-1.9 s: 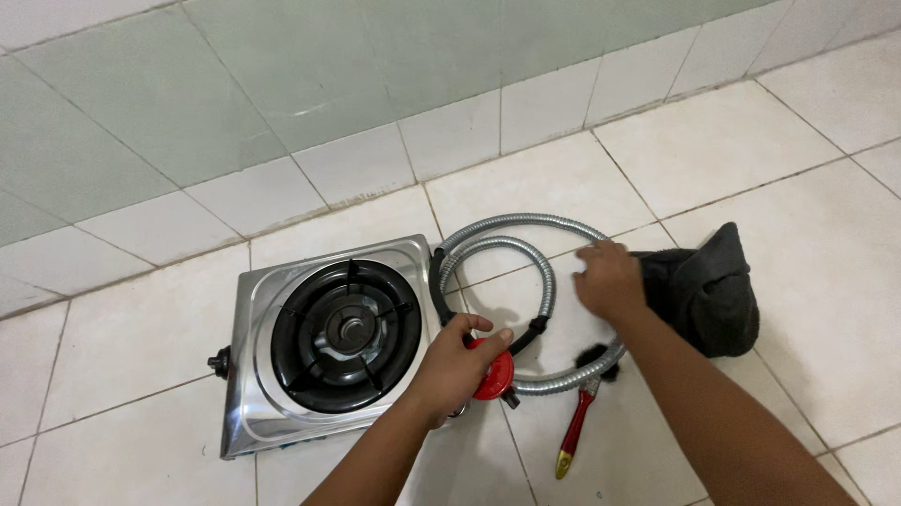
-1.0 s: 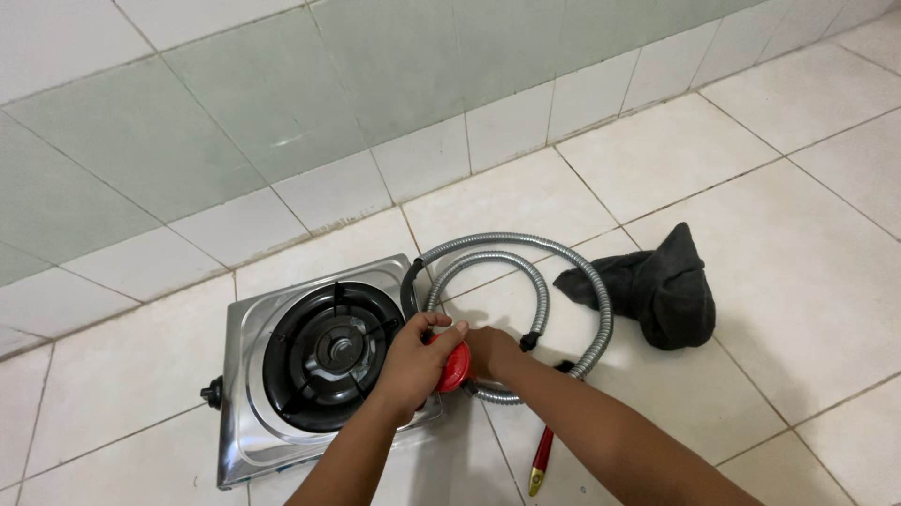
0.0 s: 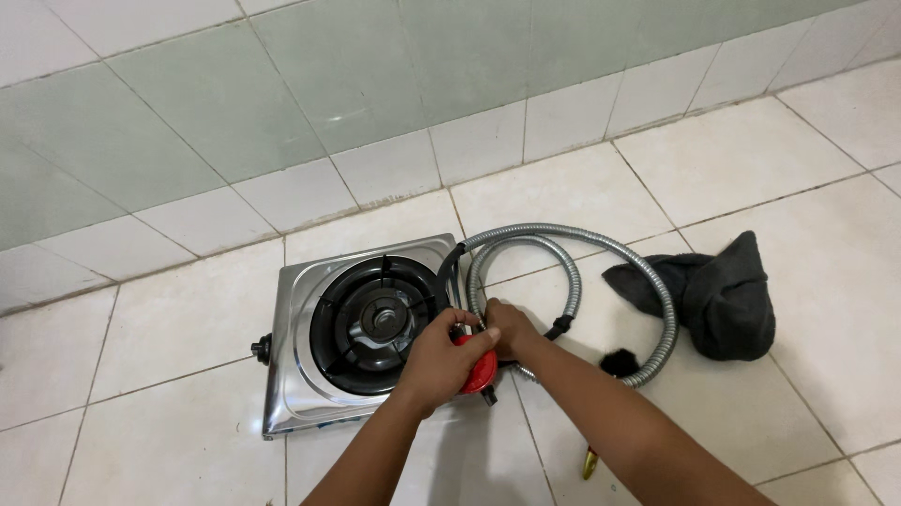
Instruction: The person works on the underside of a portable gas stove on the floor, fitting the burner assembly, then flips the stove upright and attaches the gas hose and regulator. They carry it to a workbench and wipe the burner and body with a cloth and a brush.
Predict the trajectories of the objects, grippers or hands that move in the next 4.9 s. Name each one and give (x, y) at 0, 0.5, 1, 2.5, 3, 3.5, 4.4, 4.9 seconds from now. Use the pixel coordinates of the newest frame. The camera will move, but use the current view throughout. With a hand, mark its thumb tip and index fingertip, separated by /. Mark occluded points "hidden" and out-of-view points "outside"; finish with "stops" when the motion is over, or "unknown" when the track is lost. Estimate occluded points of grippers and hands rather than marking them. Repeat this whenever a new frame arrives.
metal gas hose with red regulator: (543, 309) (533, 300) (517, 284) (580, 315) (595, 326) (597, 308) (584, 294) (573, 289)
left hand: (496, 333)/(476, 326) (468, 312)/(449, 314) (423, 359)/(403, 359) (587, 354)/(578, 343) (598, 367)/(590, 379) (605, 347)/(579, 360) (608, 345)/(568, 319) (592, 344)/(567, 324)
right hand: (481, 344)/(494, 317) (505, 351)/(504, 327) (516, 300)/(517, 283) (542, 403)/(526, 365) (589, 427)/(583, 409) (662, 323)/(621, 326) (644, 335)/(622, 329) (632, 325)/(593, 317)

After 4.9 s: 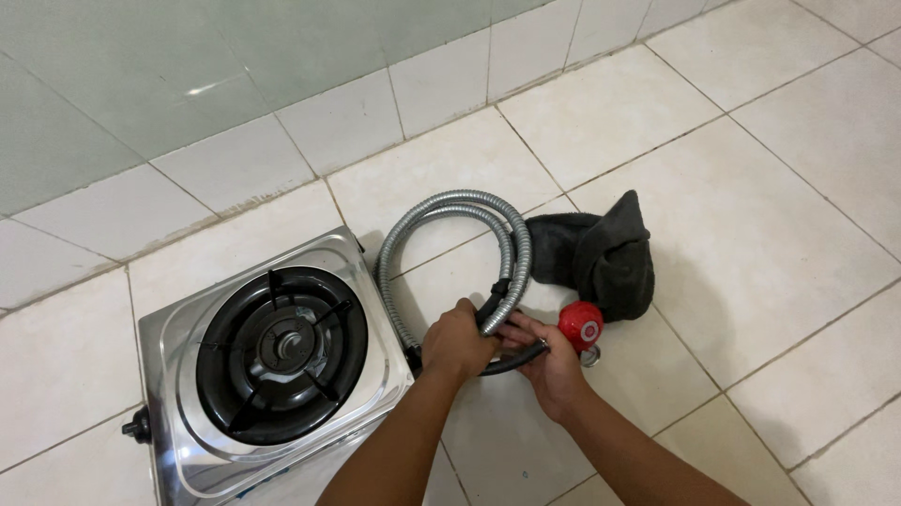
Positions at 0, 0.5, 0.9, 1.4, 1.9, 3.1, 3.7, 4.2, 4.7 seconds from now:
metal gas hose with red regulator: (476, 285) (471, 272) (459, 270) (455, 250) (455, 254) (426, 269) (434, 267) (438, 282) (445, 301)
left hand: (498, 344)/(473, 323) (503, 331)/(475, 316) (487, 293)/(459, 288) (492, 297)/(471, 289) (484, 292)/(483, 315) (461, 241)/(482, 258) (468, 251)/(462, 252) (474, 266)/(472, 244) (501, 295)/(496, 265)
right hand: (535, 320)/(500, 311) (525, 300)/(486, 291) (566, 337)/(537, 343) (513, 247)/(495, 278) (509, 216)/(451, 243) (490, 243)/(479, 277) (471, 236)/(478, 220) (501, 235)/(482, 252) (499, 240)/(491, 268)

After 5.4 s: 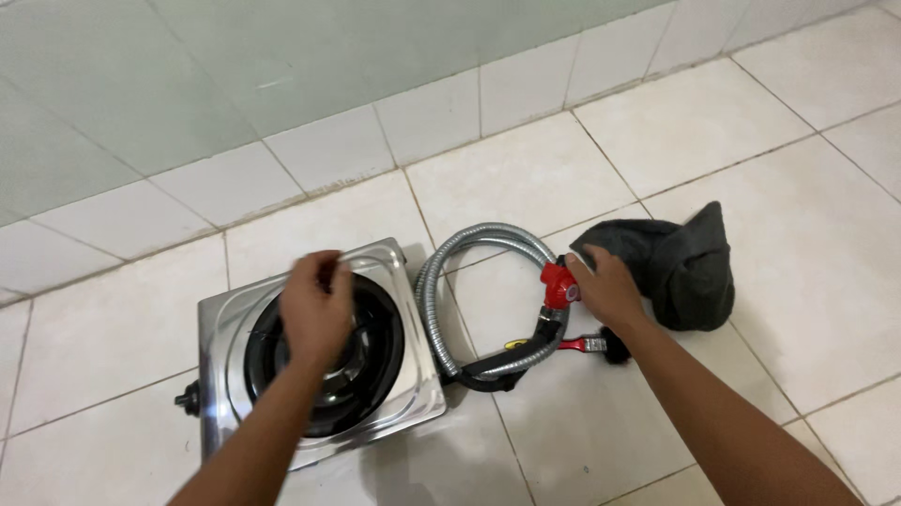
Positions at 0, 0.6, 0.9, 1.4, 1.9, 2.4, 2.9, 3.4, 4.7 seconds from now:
portable steel gas stove: (321, 354) (317, 355) (324, 361) (311, 365) (403, 308) (871, 249) hidden hidden hidden
metal gas hose with red regulator: (500, 305) (510, 291) (511, 296) (504, 308) (607, 336) hidden hidden hidden hidden
left hand: (344, 269)/(335, 262) (221, 348)/(183, 372) (237, 382)/(253, 421) (211, 386)/(236, 419) (241, 322)/(286, 358) (482, 195)/(458, 257) unknown
right hand: (568, 256)/(582, 247) (426, 302)/(433, 322) (418, 304)/(419, 332) (407, 309)/(403, 331) (555, 266)/(529, 296) unknown

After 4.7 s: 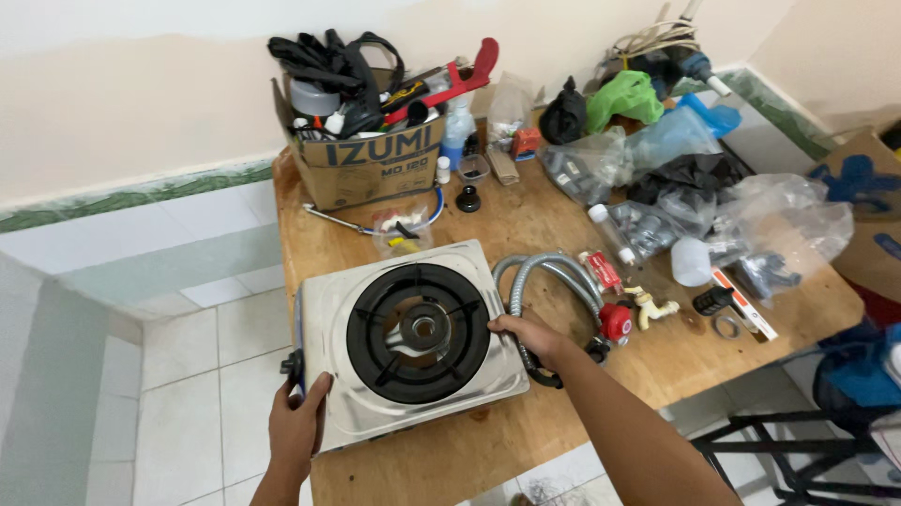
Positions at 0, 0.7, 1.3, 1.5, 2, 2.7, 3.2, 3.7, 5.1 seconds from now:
portable steel gas stove: (410, 337) (419, 341) (389, 319) stops
metal gas hose with red regulator: (560, 312) (549, 278) stops
red-handled brush: outside outside outside outside outside outside outside hidden (325, 310)
dark grey cloth: outside outside outside outside outside outside outside hidden (552, 380)
left hand: (327, 376)/(307, 381) (332, 380)/(293, 392) outside outside outside outside outside outside (335, 376)/(324, 371)
right hand: (494, 324)/(490, 327) (497, 323)/(530, 305) (437, 426)/(435, 382) outside outside outside outside outside (617, 384)/(627, 327)

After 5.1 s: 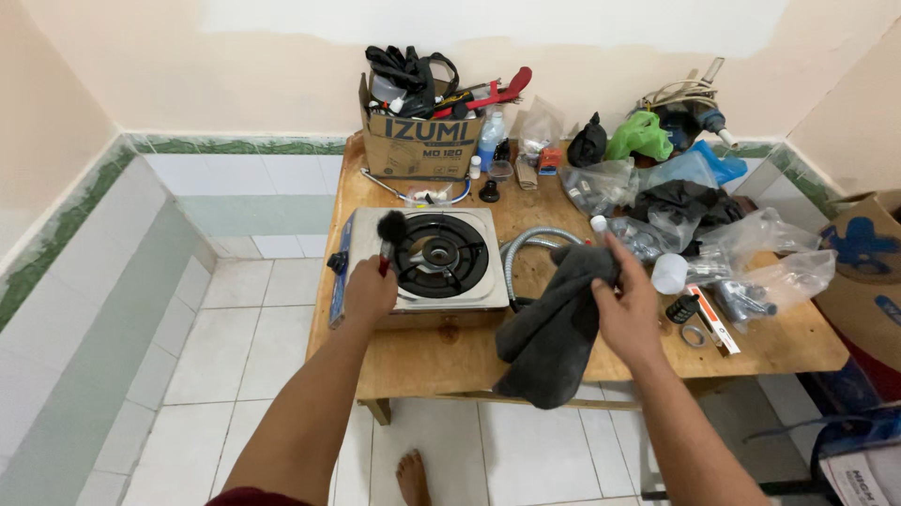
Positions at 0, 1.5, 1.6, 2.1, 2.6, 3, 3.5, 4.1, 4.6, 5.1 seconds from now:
red-handled brush: (387, 250) (403, 277) (403, 276) (414, 259) (396, 243) (407, 294) (397, 290) (405, 289) (377, 303) (372, 312)
dark grey cloth: (559, 323) (518, 231) (526, 237) (538, 228) (533, 275) (547, 274) (555, 286) (541, 291) (492, 321) (418, 286)
left hand: (391, 269)/(384, 267) (412, 252)/(401, 217) (412, 251)/(400, 216) (414, 250)/(400, 217) (407, 248)/(395, 228) (412, 297)/(399, 260) (418, 299)/(402, 263) (420, 295)/(405, 262) (386, 283)/(387, 264) (359, 287)/(365, 270)
right hand: (597, 281)/(610, 236) (478, 212)/(463, 201) (490, 208)/(478, 197) (508, 231)/(496, 223) (511, 312)/(497, 298) (507, 299)/(495, 268) (504, 320)/(493, 289) (467, 323)/(466, 305) (425, 326)/(412, 291) (376, 245)/(370, 229)

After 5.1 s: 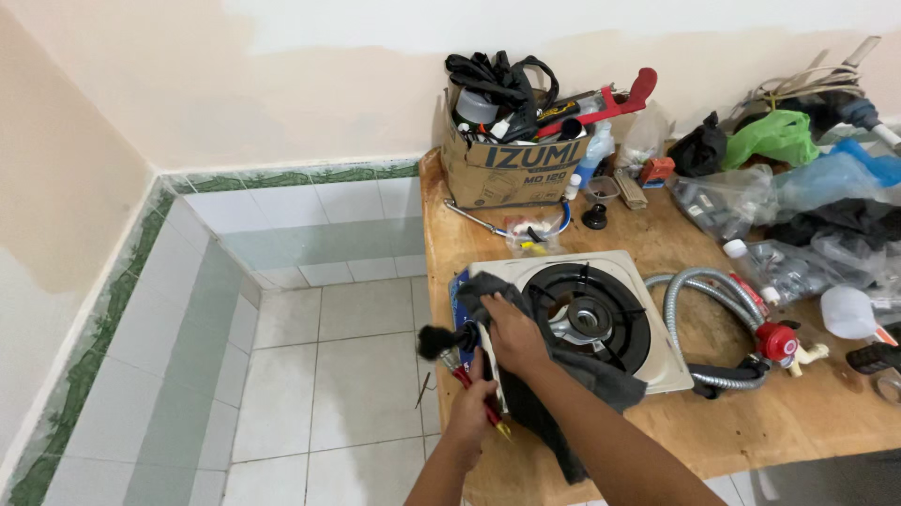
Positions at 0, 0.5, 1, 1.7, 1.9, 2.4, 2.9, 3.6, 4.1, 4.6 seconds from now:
red-handled brush: (462, 374) (472, 376) (492, 315) (525, 296) (521, 298) (519, 289) (550, 304) (560, 304) (539, 294) (464, 290)
dark grey cloth: (546, 368) (538, 378) (608, 424) (703, 406) (703, 406) (703, 406) (685, 305) (686, 340) (704, 360) (606, 302)
left hand: (492, 387)/(484, 353) (501, 392)/(509, 384) (509, 351)/(503, 341) (546, 325)/(527, 299) (540, 327)/(524, 306) (547, 315)/(528, 291) (556, 328)/(539, 289) (560, 331)/(542, 287) (554, 321)/(526, 285) (476, 312)/(466, 299)
right hand: (495, 321)/(486, 299) (484, 341)/(470, 315) (678, 343)/(657, 334) (668, 307)/(664, 289) (665, 311)/(661, 292) (711, 336)/(727, 306) (647, 216)/(644, 208) (635, 267)/(623, 256) (667, 299)/(649, 291) (543, 241)/(535, 233)

